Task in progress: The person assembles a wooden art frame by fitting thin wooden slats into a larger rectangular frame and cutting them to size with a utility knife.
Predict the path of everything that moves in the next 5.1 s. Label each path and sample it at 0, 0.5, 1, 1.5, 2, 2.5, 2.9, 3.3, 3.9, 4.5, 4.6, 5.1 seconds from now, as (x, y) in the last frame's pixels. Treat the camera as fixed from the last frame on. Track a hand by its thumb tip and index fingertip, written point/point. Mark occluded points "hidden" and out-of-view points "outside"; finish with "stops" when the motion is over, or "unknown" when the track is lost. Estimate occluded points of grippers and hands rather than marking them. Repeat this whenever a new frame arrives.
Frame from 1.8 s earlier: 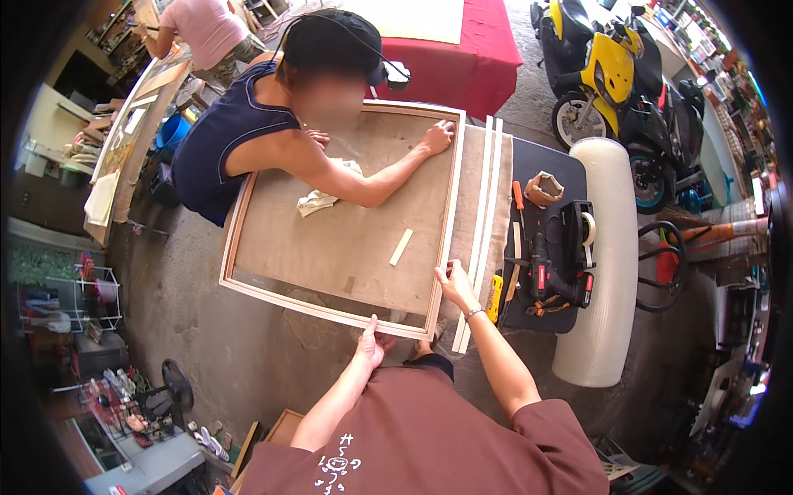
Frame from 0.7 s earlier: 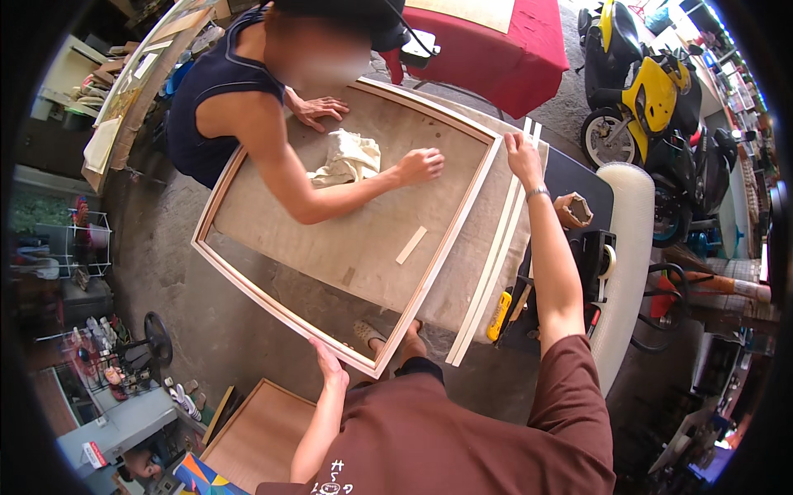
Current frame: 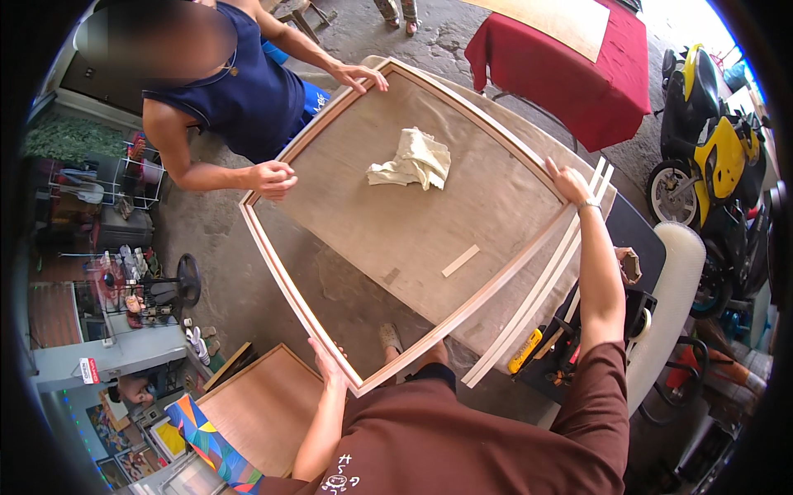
rectangular wooden frame: (403, 213) (408, 220) (427, 193) (432, 191) (433, 183) (418, 187) stops
long thin wooden slat: (549, 272) (549, 272) (549, 272) (549, 272) (549, 266) (581, 319) (409, 269) (373, 288) (364, 282) (364, 282) (365, 282) (349, 253)
left hand: (305, 339)/(330, 341) (268, 296)/(288, 309) (283, 173)/(289, 194) (291, 181)/(287, 178) (387, 309)/(400, 301) (425, 319)/(430, 282) (405, 324)/(426, 293) (359, 284)/(348, 271) (334, 261)/(324, 257) (336, 261)/(326, 256) (337, 261)/(327, 256) (329, 255)/(315, 248)
right hand: (545, 161)/(555, 181) (580, 291)/(576, 303) (507, 328)/(493, 342) (503, 348)/(503, 355) (492, 336)/(504, 337) (528, 400)/(543, 395) (500, 423)/(514, 412) (503, 383)/(511, 373) (508, 362)/(512, 370) (506, 362)/(509, 368) (508, 362)/(512, 369) (519, 368)/(520, 376)

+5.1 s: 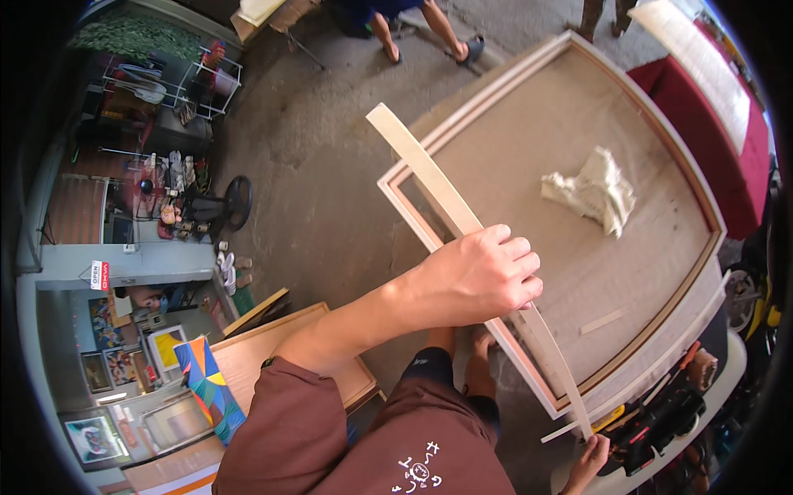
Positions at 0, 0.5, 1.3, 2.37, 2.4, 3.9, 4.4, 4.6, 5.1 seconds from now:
long thin wooden slat: (502, 275) (555, 259) (551, 287) (637, 318) (635, 317) (498, 304) (504, 307) (532, 334) (531, 355)
left hand: (529, 303)/(516, 288) (594, 425)/(591, 413) outside (712, 363)/(726, 265) (720, 337)/(729, 251) (454, 251)/(439, 238) (442, 240)/(430, 229) (432, 235)/(419, 223) (415, 216)/(403, 207)
right hand: (596, 438)/(591, 444) (591, 449)/(589, 449) (592, 453)/(583, 458) (616, 440)/(608, 440) (611, 438)/(603, 438) (581, 429)/(582, 434) (575, 426)/(577, 429) (571, 419)/(573, 419) (561, 408)/(565, 414)

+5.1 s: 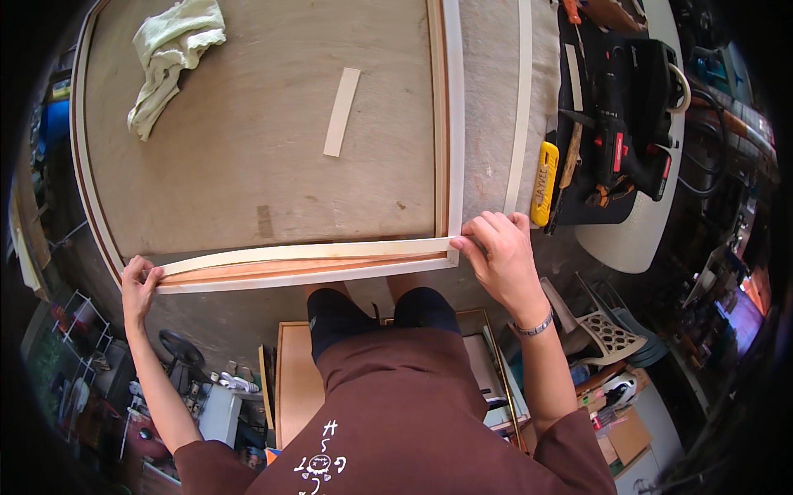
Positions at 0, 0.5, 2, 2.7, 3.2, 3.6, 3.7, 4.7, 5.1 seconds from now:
long thin wooden slat: (322, 251) (298, 252) (290, 246) (301, 230) (264, 237) (248, 247) (247, 248) (245, 252) (284, 258)
left hand: (160, 269)/(152, 275) (385, 261)/(373, 240) (457, 243)/(445, 241) (500, 240)/(483, 228) (502, 231)/(488, 218) (493, 229)/(480, 226) (488, 227)/(476, 226) (478, 234)/(467, 231) (456, 252)/(448, 244)
right hand: (456, 240)/(470, 240) (453, 237)/(469, 237) (208, 262)/(213, 250) (273, 251)/(284, 235) (221, 271)/(227, 257) (201, 268)/(211, 264) (200, 267)/(211, 264) (201, 264)/(209, 263) (215, 271)/(209, 266)

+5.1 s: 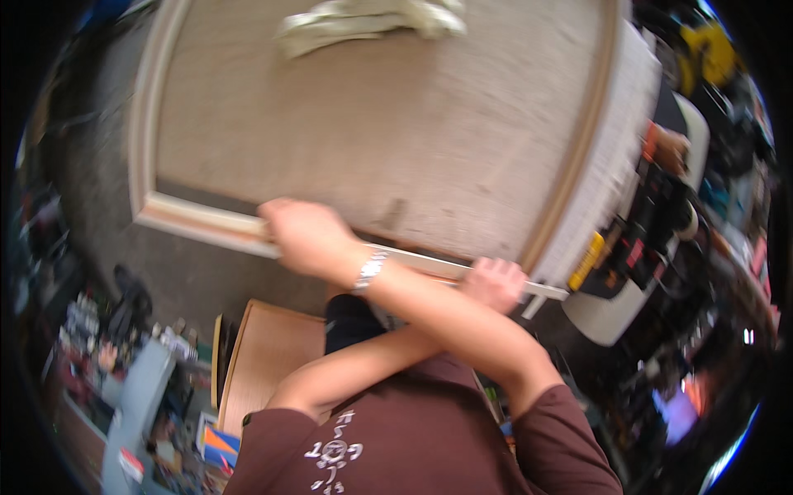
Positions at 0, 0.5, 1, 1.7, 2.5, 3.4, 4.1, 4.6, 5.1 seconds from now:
long thin wooden slat: (378, 251) (375, 251) (360, 243) (363, 243) (416, 261) (411, 258) (404, 256) (408, 256) (447, 266)
left hand: (517, 294)/(513, 285) (503, 293)/(506, 283) (515, 290)/(512, 282) (512, 292)/(510, 280) (508, 281)/(504, 279) stops
right hand: (285, 235)/(279, 226) (281, 236)/(271, 221) (284, 225)/(278, 218) (279, 221)/(277, 221) (252, 228)/(248, 220) (233, 225)/(231, 220) (227, 225)/(225, 218) (238, 225)/(240, 211) (582, 253)/(601, 248)

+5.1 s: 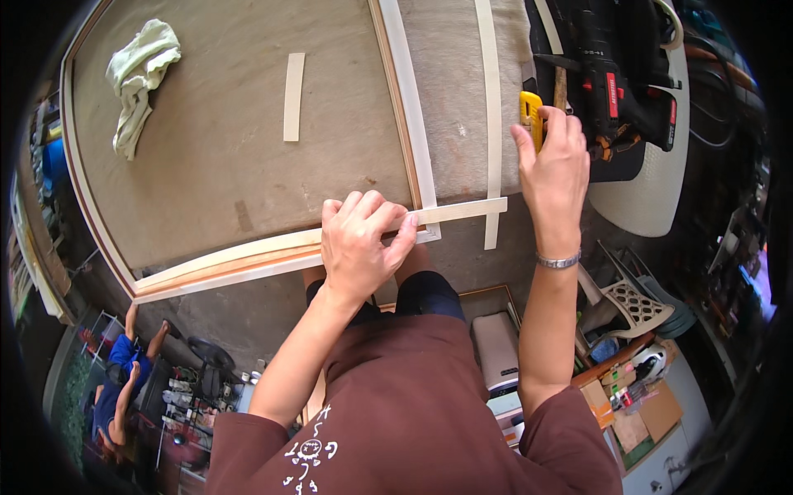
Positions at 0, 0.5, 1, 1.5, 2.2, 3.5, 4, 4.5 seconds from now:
yellow utility knife: (532, 121) (562, 131) (434, 261) (430, 260) (436, 259) (440, 256) (441, 257) (444, 263)
right hand: (517, 128)/(542, 107) (553, 149)/(564, 126) (424, 265)/(439, 237) (422, 264)/(435, 233) (428, 260)/(441, 232) (431, 257)/(444, 229) (434, 258)/(444, 231) (435, 265)/(445, 239)

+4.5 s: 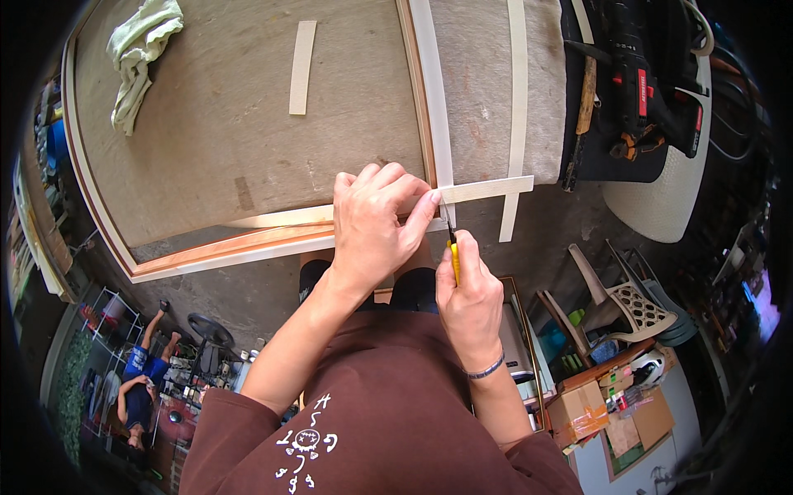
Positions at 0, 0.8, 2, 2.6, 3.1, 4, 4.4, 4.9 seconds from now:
yellow utility knife: (455, 254) (455, 244) (455, 253) (462, 244) (461, 236) (459, 242) (463, 259) (462, 224)
right hand: (446, 255)/(458, 228) (446, 242)/(459, 216) (446, 255)/(456, 231) (451, 244)/(463, 222) (450, 234)/(461, 211) (452, 243)/(459, 223) (455, 258)/(464, 238) (449, 226)/(459, 203)

